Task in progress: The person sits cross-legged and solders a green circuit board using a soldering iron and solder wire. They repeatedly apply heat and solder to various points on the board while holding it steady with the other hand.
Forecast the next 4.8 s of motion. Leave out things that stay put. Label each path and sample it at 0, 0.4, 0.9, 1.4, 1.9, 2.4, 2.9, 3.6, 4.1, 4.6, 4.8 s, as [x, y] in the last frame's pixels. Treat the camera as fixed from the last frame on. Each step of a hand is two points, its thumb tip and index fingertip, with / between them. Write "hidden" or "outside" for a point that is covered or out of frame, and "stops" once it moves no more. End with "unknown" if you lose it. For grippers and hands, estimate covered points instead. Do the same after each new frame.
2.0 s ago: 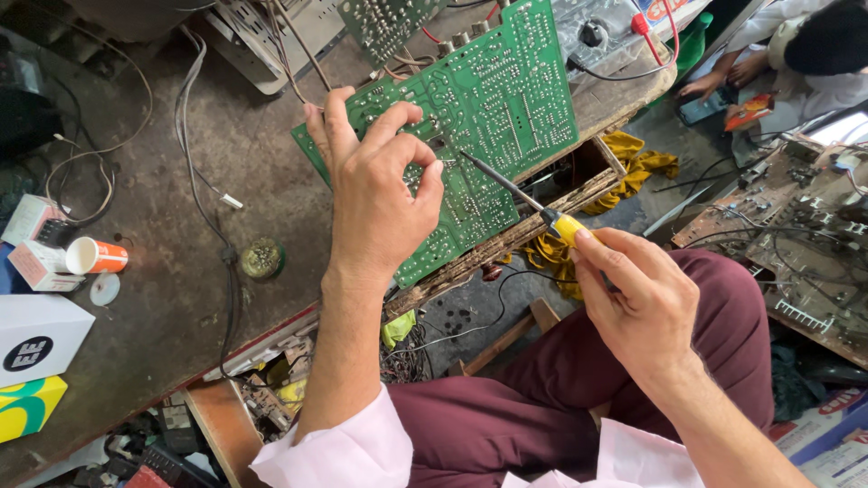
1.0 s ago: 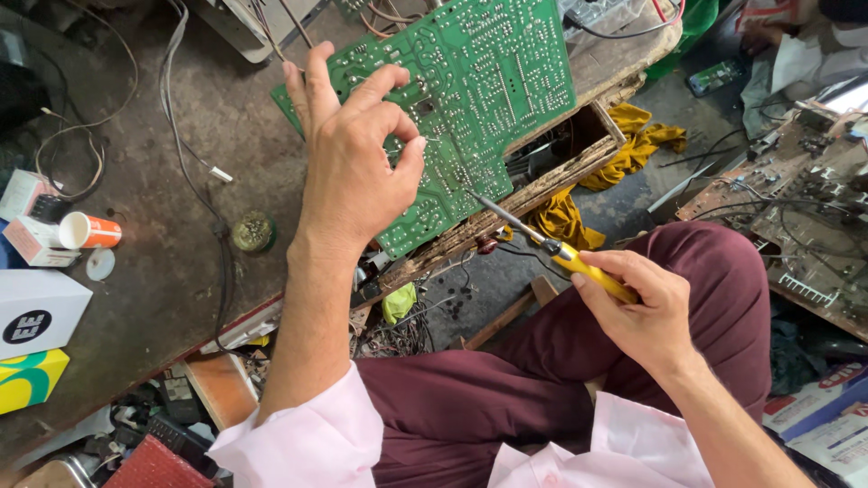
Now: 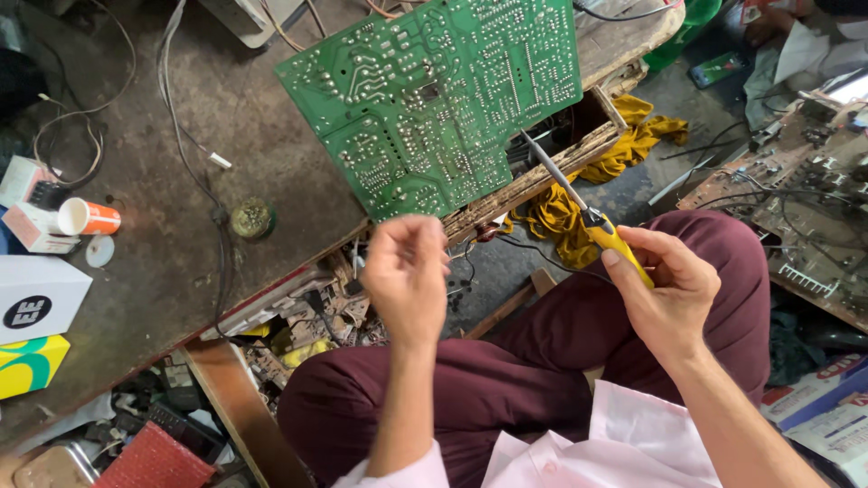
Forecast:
yellow-handled soldering iron: [594, 220] [592, 220] [652, 202] [610, 209] [592, 212] [595, 172] [577, 193] [582, 202] [601, 143] [557, 145] [556, 144]
left hand: [433, 221]/[431, 223] [456, 231]/[455, 228] [446, 237]/[446, 233] [370, 290]/[372, 292] [434, 213]/[425, 212] [433, 207]/[427, 204] [437, 210]/[428, 209] stops
right hand: [614, 255]/[625, 231] [607, 258]/[619, 232] [643, 242]/[671, 210] [592, 254]/[613, 224] [617, 243]/[634, 217] [635, 186]/[649, 159] [613, 211]/[622, 183] [616, 225]/[631, 205] [654, 149]/[649, 110] [617, 137]/[598, 112] [616, 137]/[595, 109]

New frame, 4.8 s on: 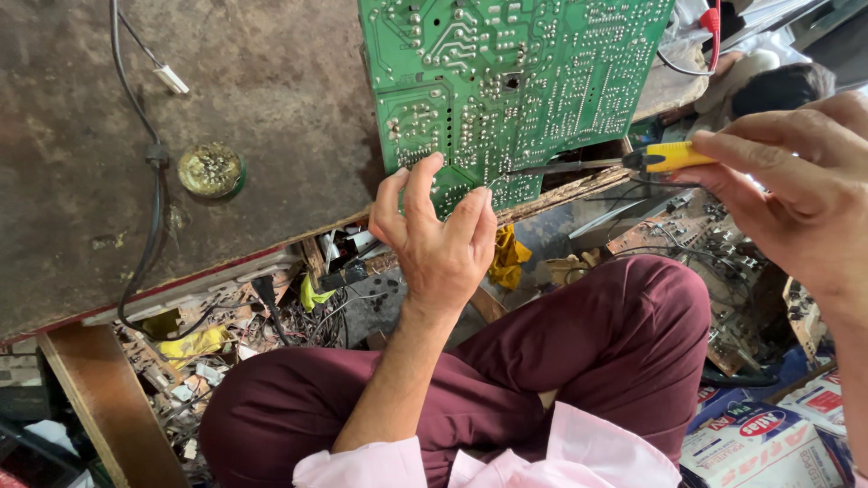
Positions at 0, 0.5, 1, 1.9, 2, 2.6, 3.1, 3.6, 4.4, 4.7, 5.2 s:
yellow-handled soldering iron: [635, 160] [636, 158] [634, 145] [630, 134] [632, 132] [626, 134] [624, 130] [623, 132] [627, 130] stops
right hand: [694, 167]/[698, 137] [694, 164]/[700, 134] [690, 155]/[693, 119] [693, 152]/[683, 111] [692, 151]/[679, 110] [691, 149]/[683, 107] [689, 145]/[679, 105] [690, 149]/[677, 106] [709, 141]/[685, 106] [693, 142]/[670, 105] [712, 135]/[678, 100]

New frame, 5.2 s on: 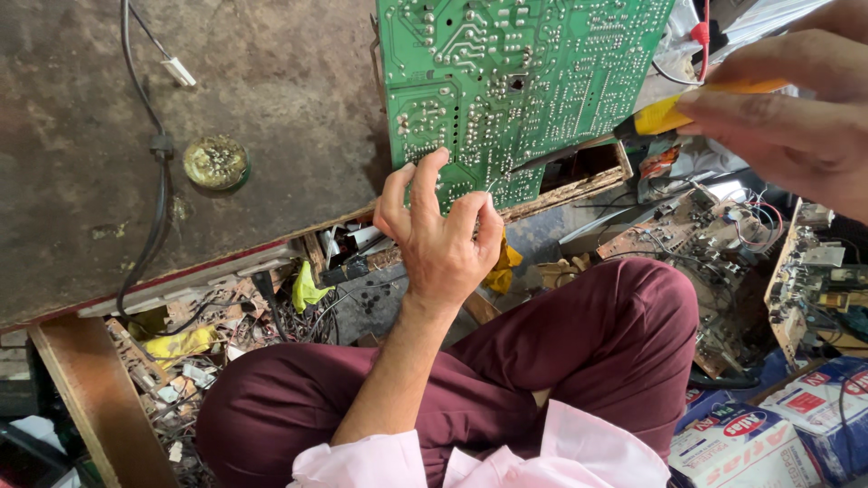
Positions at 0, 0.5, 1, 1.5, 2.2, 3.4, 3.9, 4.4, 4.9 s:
yellow-handled soldering iron: [628, 129] [621, 131] [675, 126] [591, 193] [604, 164] [518, 270] [493, 271] [488, 272] [487, 264]
short piece of solder wire: [492, 183] [493, 184] [495, 187] [518, 201] [549, 218] hidden [507, 160] stops
left hand: [486, 200]/[481, 199] [486, 200]/[481, 198] [486, 201]/[480, 202] [546, 227]/[545, 220] [544, 247]/[545, 211] [495, 168]/[509, 162] [491, 171]/[492, 165] [495, 175]/[495, 171] [496, 174]/[497, 170]
right hand: [706, 139]/[676, 104] [695, 142]/[668, 107] [726, 136]/[729, 89] [573, 233]/[583, 226] [567, 221]/[586, 204] [520, 297]/[510, 286] [500, 301]/[491, 288] [497, 300]/[487, 288] [495, 291]/[484, 281]

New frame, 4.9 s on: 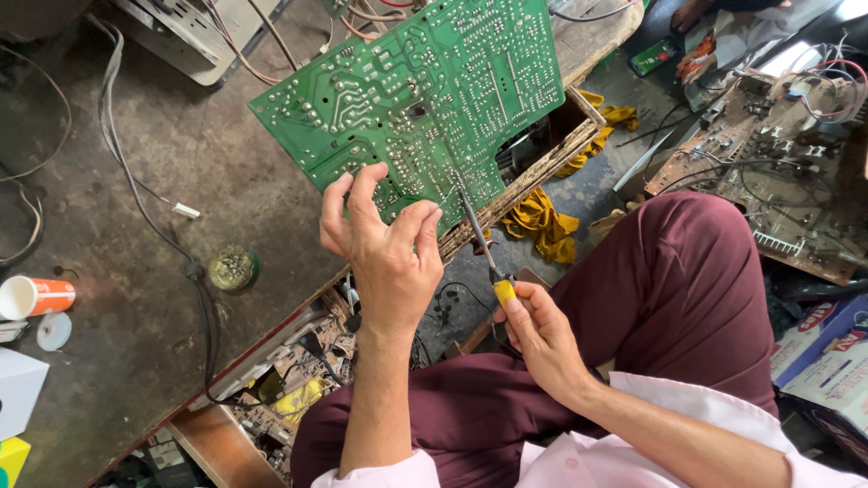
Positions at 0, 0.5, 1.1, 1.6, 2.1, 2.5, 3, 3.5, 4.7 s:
yellow-handled soldering iron: [496, 277] [490, 275] [488, 275] [490, 276] [492, 275] [508, 277] [499, 272] [498, 272] [548, 239]
short piece of solder wire: [446, 198] [450, 197] [451, 199] [449, 199] [446, 198] [441, 200] [438, 199] [433, 198] [423, 204]
left hand: [437, 213]/[432, 212] [441, 215]/[437, 214] [440, 215]/[437, 217] [439, 215]/[436, 216] [437, 212]/[432, 214] [435, 210]/[430, 211] [431, 211]/[426, 210] [426, 212]/[421, 212] [413, 226]/[409, 220]
right hand: [511, 303]/[501, 294] [504, 301]/[493, 298] [502, 302]/[492, 301] [503, 303]/[495, 302] [506, 301]/[498, 301] [523, 306]/[511, 295] [516, 300]/[504, 292] [515, 301]/[503, 294] [582, 264]/[580, 240]

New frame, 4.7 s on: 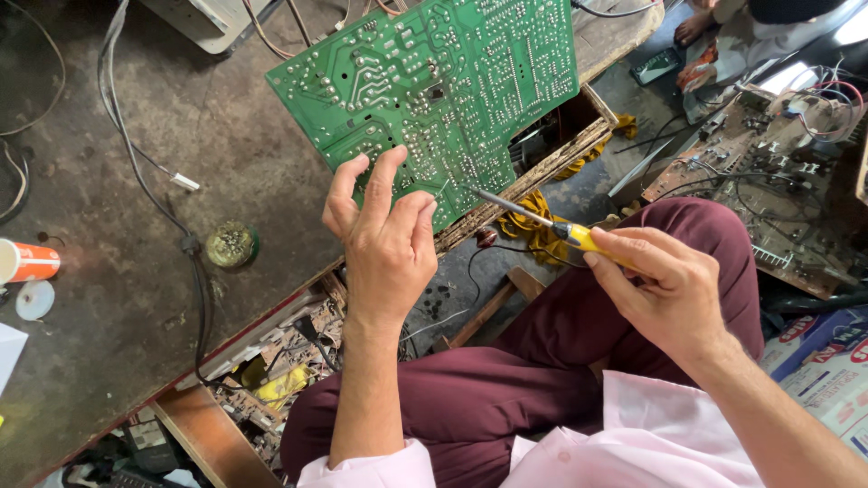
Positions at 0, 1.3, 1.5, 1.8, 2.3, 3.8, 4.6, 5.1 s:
yellow-handled soldering iron: [563, 230] [578, 213] [594, 192] [614, 132] [589, 124] [537, 220] [546, 218] [537, 220]
short piece of solder wire: [442, 187] [455, 185] [452, 174] [431, 182] [426, 178] stops
left hand: [430, 209]/[427, 202] [445, 201]/[445, 199] [444, 188]/[440, 186] [422, 200]/[416, 197] [417, 198]/[412, 194] stops
right hand: [595, 257]/[596, 233] [613, 236]/[617, 214] [623, 217]/[630, 187] [662, 148]/[661, 116] [638, 138]/[642, 113] [570, 250]/[573, 222] [576, 248]/[581, 220] [569, 251]/[572, 223]

